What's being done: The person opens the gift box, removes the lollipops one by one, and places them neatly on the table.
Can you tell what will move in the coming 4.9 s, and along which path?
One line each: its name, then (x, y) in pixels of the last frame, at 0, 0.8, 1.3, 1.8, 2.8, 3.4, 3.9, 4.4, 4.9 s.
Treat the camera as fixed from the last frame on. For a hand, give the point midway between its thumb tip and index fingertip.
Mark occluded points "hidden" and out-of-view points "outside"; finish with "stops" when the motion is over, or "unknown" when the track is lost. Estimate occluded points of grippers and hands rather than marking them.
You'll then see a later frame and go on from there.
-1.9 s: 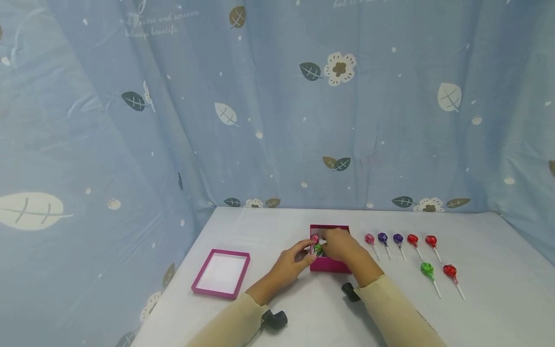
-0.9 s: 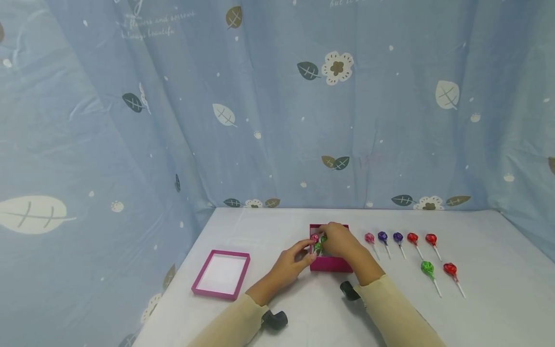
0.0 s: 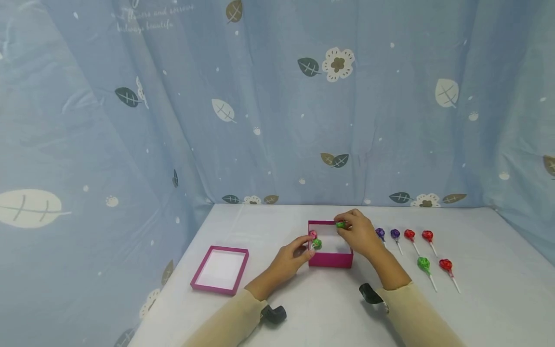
green lollipop: (342, 226) (366, 230) (385, 236) (397, 246) (403, 259) (406, 263) stops
right hand: (335, 226) (364, 229) (383, 237) (395, 249) (404, 263) (406, 267) (406, 269) (406, 266) (394, 256)

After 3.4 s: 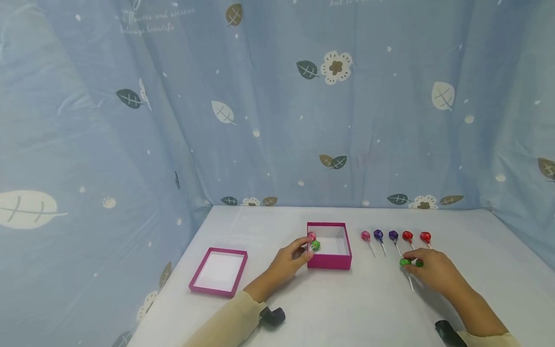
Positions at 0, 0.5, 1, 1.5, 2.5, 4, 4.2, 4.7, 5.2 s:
green lollipop: (315, 246) (315, 246) (315, 246) (315, 246) (315, 246) hidden hidden (316, 238) (325, 224)
right hand: (405, 268) (405, 269) (405, 266) (393, 257) (334, 242) (312, 243) (311, 243) (313, 237) (322, 224)

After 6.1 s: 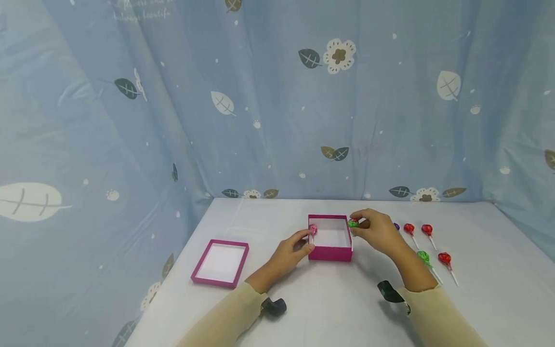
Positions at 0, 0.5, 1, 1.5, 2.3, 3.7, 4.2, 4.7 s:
green lollipop: (353, 225) (371, 233) (382, 241) (389, 249) (389, 254) stops
right hand: (351, 225) (369, 235) (381, 244) (387, 253) (387, 259) (361, 236) (344, 229) (322, 228)

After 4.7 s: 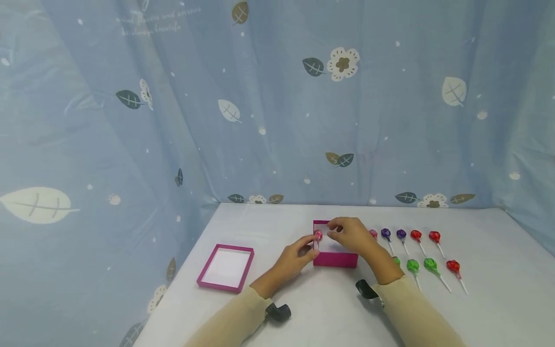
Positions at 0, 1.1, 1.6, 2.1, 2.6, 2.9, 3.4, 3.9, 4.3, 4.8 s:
pink lollipop: (317, 235) (319, 232) (319, 233) (318, 236) (327, 229) (330, 226) (339, 224) (351, 228) (362, 231) (373, 238)
right hand: (326, 233) (316, 236) (316, 240) (317, 237) (323, 232) (326, 228) (335, 225) (349, 230) (359, 232) (370, 241)

